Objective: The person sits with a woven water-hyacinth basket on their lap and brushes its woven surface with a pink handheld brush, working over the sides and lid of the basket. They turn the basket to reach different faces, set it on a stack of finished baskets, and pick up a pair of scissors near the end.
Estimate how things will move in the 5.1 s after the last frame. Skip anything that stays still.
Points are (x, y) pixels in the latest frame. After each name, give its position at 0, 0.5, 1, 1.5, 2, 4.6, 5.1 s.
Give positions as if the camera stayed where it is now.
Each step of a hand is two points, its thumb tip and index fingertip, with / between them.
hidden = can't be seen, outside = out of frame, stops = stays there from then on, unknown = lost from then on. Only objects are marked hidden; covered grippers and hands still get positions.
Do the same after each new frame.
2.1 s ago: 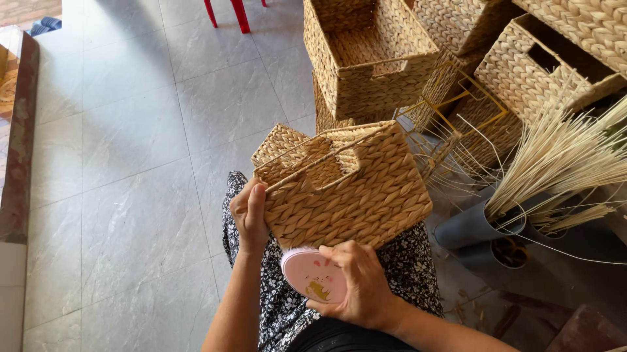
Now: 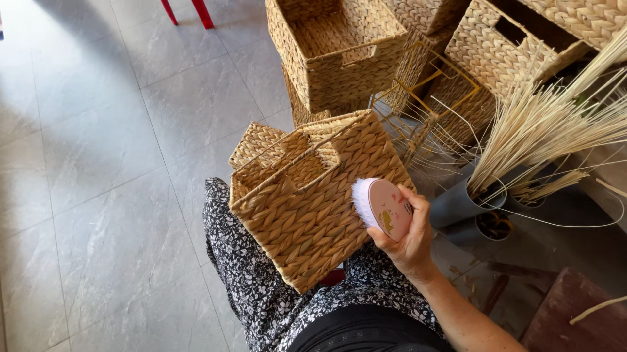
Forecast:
pink oval handheld brush: (383, 208) (380, 206) (307, 257) (354, 207) (348, 202) (373, 201) (314, 250)
right hand: (370, 231)/(402, 190) (362, 230)/(396, 188) (305, 281)/(320, 231) (336, 228)/(369, 190) (334, 219)/(363, 179) (365, 225)/(394, 183) (306, 269)/(326, 226)

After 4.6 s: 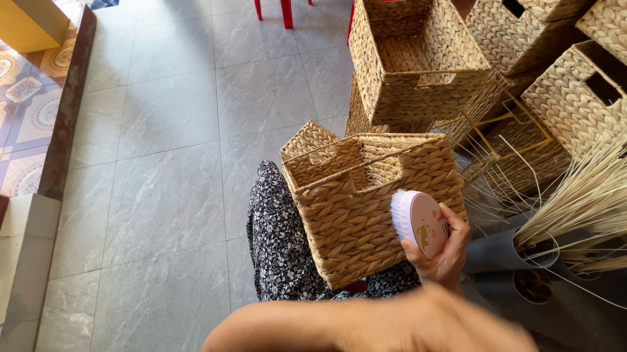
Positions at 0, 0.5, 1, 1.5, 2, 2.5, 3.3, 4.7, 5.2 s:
woven rectangular basket with cut-out handles: (370, 205) (375, 202) (363, 203) (365, 202) (368, 206) (373, 202) (374, 199) (376, 215) (337, 231)
pink oval handheld brush: (420, 223) (354, 253) (464, 194) (340, 245) (397, 219) (414, 219) (401, 224) (472, 213) (426, 194)
left hand: outside (382, 160)/(364, 173) (375, 160)/(357, 167) (364, 162)/(352, 167) (371, 159)/(358, 167) (374, 157)/(364, 160) (375, 154)/(366, 158) (419, 174)/(408, 179) (340, 183)/(336, 193)
right hand: (407, 244)/(446, 211) (341, 269)/(372, 234) (436, 207)/(479, 184) (333, 265)/(359, 228) (376, 235)/(421, 204) (398, 235)/(439, 203) (387, 238)/(421, 206) (485, 215)/(467, 200) (434, 186)/(418, 181)

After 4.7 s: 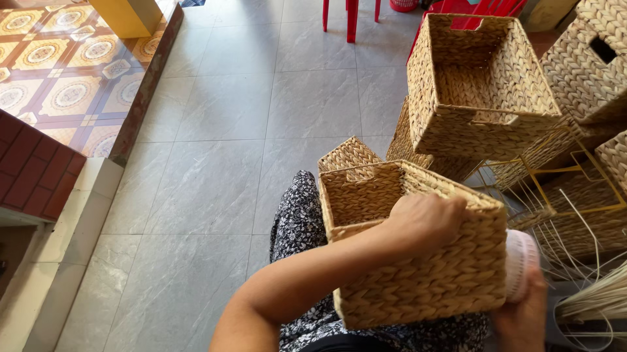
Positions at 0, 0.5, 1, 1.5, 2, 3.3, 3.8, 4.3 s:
woven rectangular basket with cut-out handles: (411, 242) (374, 247) (404, 230) (399, 229) (397, 226) (393, 237) (383, 243) (386, 239)
pink oval handheld brush: (520, 264) (470, 233) (534, 261) (531, 284) (476, 238) (533, 266) (522, 276) (523, 274)
left hand: (467, 211)/(454, 213) (381, 204)/(375, 213) (339, 169)/(335, 179) (309, 164)/(325, 177) (319, 173)/(324, 181) (399, 220)/(390, 203) (393, 225)/(382, 220) (429, 229)/(414, 221)
right hand: (536, 270)/(517, 248) (481, 226)/(464, 217) (559, 267)/(542, 240) (554, 290)/(542, 260) (465, 248)/(504, 231) (537, 270)/(559, 262) (523, 284)/(546, 274) (527, 277)/(550, 268)

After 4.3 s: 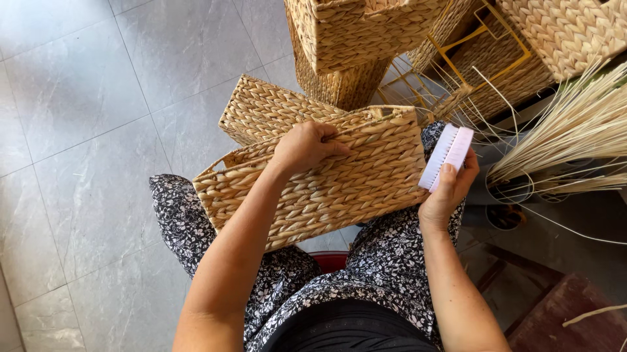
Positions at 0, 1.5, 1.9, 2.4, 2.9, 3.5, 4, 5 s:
woven rectangular basket with cut-out handles: (313, 178) (325, 171) (325, 166) (324, 174) (326, 169) (325, 174) (325, 174) (315, 177)
pink oval handheld brush: (447, 158) (415, 124) (233, 213) (430, 133) (243, 244) (396, 164) (270, 203) (280, 183)
left hand: (351, 150)/(336, 146) (211, 151)/(233, 151) (206, 155)/(226, 154) (219, 158)/(232, 156) (213, 159)/(225, 157) (222, 163)/(231, 159) (214, 160)/(223, 157) (210, 163)/(219, 159)
right hand: (450, 162)/(468, 141) (397, 135)/(435, 109) (238, 236)/(236, 188) (407, 142)/(451, 116) (249, 270)/(244, 222) (377, 174)/(410, 148) (265, 220)/(271, 182) (272, 204)/(281, 163)

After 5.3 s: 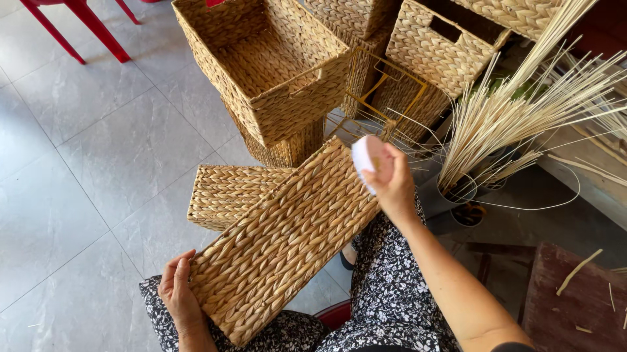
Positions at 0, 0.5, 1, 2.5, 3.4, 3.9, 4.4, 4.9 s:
woven rectangular basket with cut-out handles: (286, 241) (287, 254) (277, 242) (293, 231) (299, 228) stops
pink oval handheld brush: (372, 162) (402, 200) (372, 209) (267, 255) (294, 211) (273, 233) (327, 208) (281, 251)
left hand: (181, 260)/(190, 253) (169, 279)/(182, 274) (176, 239)/(188, 236) (180, 243)/(194, 239) (187, 239)/(201, 236) (191, 232)/(204, 229) (192, 232)/(205, 230) (185, 230)/(200, 227)
right hand: (363, 171)/(385, 147) (402, 210)/(418, 185) (358, 220)/(383, 191) (259, 278)/(263, 235) (285, 227)/(298, 189) (265, 256)/(277, 216) (321, 225)/(332, 193) (274, 274)/(281, 231)

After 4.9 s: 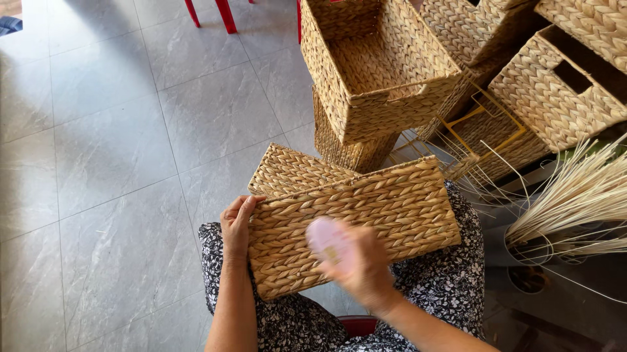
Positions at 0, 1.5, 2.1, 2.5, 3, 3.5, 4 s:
pink oval handheld brush: (332, 245) (367, 241) (330, 231) (448, 180) (298, 227) (438, 187) (291, 261)
left hand: (252, 196)/(264, 198) (248, 197)/(259, 201) (246, 198)/(257, 201) (250, 199)/(261, 201) (242, 193)/(266, 198) (244, 196)/(268, 199) (241, 191)/(262, 194)
right hand: (318, 264)/(339, 227) (356, 256)/(375, 223) (314, 252)/(339, 211) (431, 188)/(465, 169) (285, 250)/(304, 205) (424, 199)/(456, 175) (281, 282)/(299, 238)

